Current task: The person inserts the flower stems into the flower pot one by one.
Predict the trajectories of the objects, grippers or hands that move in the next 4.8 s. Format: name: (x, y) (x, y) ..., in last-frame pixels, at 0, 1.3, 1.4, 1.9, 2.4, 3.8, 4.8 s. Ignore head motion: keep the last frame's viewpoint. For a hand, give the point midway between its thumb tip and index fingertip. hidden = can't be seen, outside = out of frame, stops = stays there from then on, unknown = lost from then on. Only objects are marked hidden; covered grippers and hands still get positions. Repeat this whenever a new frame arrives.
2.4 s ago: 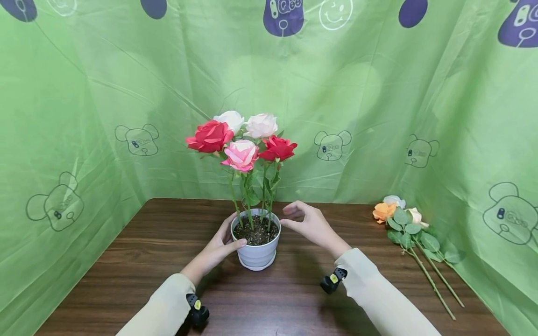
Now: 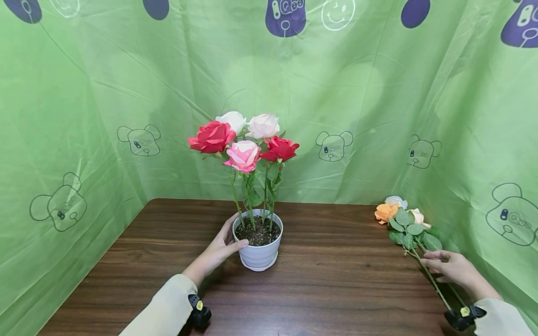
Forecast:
orange rose: (405, 235) (403, 230) (403, 226) (401, 212) (396, 199) (362, 168) (298, 144)
right hand: (426, 260) (419, 260) (418, 257) (411, 247) (401, 239) (354, 213) (292, 203)

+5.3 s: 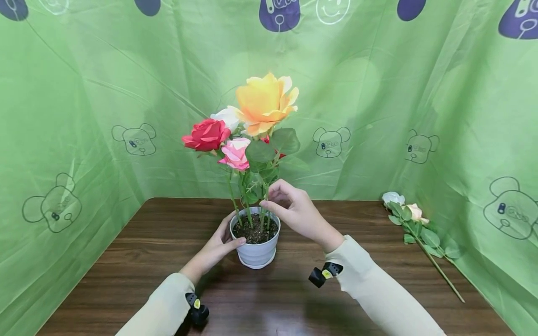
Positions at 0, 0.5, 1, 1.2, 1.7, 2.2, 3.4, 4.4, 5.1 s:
orange rose: (265, 149) (245, 182) (229, 169) (230, 170) (235, 166) (233, 166) (235, 166) (230, 170) (231, 170)
right hand: (263, 204) (244, 215) (235, 211) (236, 211) (239, 208) (237, 211) (237, 220) stops

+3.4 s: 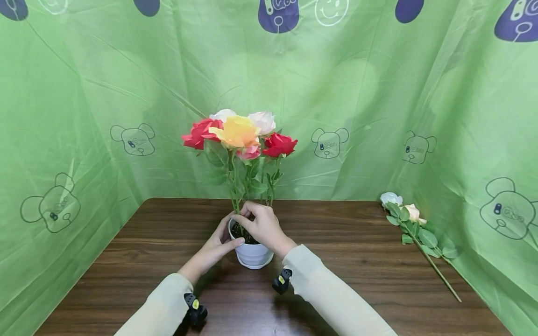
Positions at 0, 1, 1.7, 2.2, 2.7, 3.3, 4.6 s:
right hand: (235, 220) (237, 219) (236, 219) (237, 218) (236, 215) (242, 216) (327, 224)

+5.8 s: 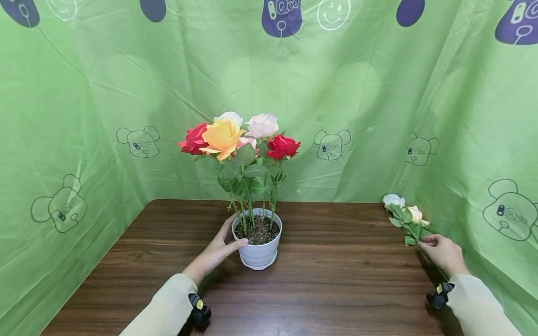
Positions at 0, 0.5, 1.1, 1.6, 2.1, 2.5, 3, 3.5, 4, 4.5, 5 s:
bluish-white rose: (409, 225) (409, 225) (403, 217) (384, 190) (359, 164) (332, 148) (303, 138) (273, 157) (259, 162) (256, 168) (254, 170)
right hand: (424, 243) (424, 248) (414, 240) (389, 221) (358, 203) (329, 193) (291, 192) (266, 199) (254, 209) (251, 217) (251, 221)

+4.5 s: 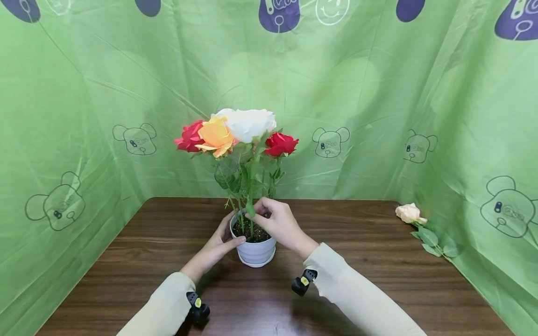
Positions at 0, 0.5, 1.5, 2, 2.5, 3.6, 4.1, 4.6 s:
right hand: (249, 215) (249, 219) (249, 224) (249, 226) (244, 227) (251, 220) (276, 220) (318, 225)

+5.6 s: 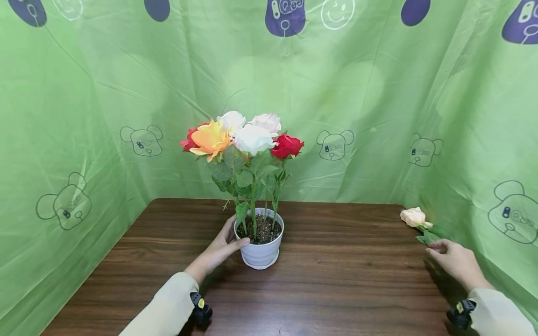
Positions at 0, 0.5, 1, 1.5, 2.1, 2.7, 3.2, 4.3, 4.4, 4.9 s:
peach rose: (430, 236) (434, 240) hidden hidden (396, 215) (375, 191) (351, 173) (302, 160) (298, 162) (285, 171)
right hand: (431, 251) (459, 266) unknown

